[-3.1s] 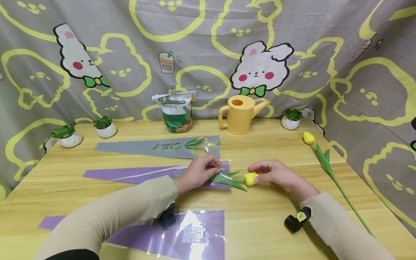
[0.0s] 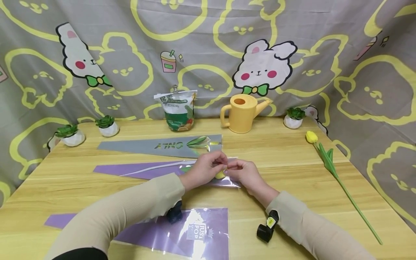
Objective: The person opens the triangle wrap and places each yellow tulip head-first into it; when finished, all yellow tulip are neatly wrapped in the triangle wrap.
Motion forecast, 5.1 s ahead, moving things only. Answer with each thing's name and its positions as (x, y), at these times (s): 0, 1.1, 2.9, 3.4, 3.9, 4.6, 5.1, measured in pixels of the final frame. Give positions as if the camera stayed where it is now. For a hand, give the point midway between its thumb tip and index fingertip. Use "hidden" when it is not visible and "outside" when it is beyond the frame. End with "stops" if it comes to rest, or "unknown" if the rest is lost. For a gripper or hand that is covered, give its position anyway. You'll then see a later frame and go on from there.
yellow tulip: (216, 176) (201, 170) stops
yellow tulip: (334, 172) (334, 172) (328, 153) (317, 153) (310, 157) (298, 163) (286, 167)
purple triangle flower wrap: (160, 233) (146, 222) (152, 216) (153, 216) (152, 214) (152, 218) (157, 211)
left hand: (228, 166) (222, 237) (218, 226) (217, 225) (216, 217) (220, 213) (223, 206)
right hand: (225, 171) (308, 153) (328, 159) (322, 153) unknown

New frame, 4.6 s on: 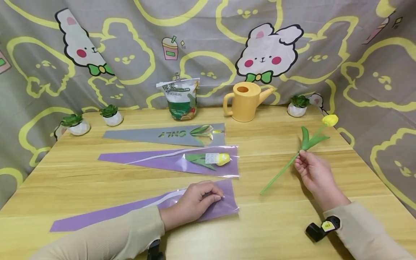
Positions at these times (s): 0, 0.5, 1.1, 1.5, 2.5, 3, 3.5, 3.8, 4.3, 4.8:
yellow tulip: (301, 152) (288, 156) (270, 166) (256, 176) (249, 183) stops
purple triangle flower wrap: (157, 204) (162, 198) (163, 196) (166, 193) stops
left hand: (223, 200) (226, 193) (227, 188) stops
right hand: (301, 153) (288, 158) (270, 170) (253, 183) (247, 198) (277, 163) (292, 156) (287, 166) (291, 169) (293, 171)

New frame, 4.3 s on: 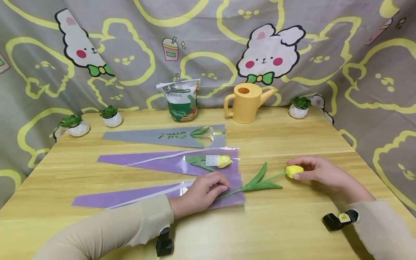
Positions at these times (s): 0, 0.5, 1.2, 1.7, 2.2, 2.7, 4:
yellow tulip: (251, 186) (250, 189) (237, 195) (231, 195) stops
purple triangle flower wrap: (167, 195) (168, 195) (169, 193) (169, 192) (171, 191) (172, 191) (176, 190)
left hand: (229, 190) (229, 191) (231, 190) (231, 189) (234, 188) (236, 190) (239, 190)
right hand: (293, 171) (295, 174) (279, 185) (267, 189) (258, 190) (252, 191) (242, 194)

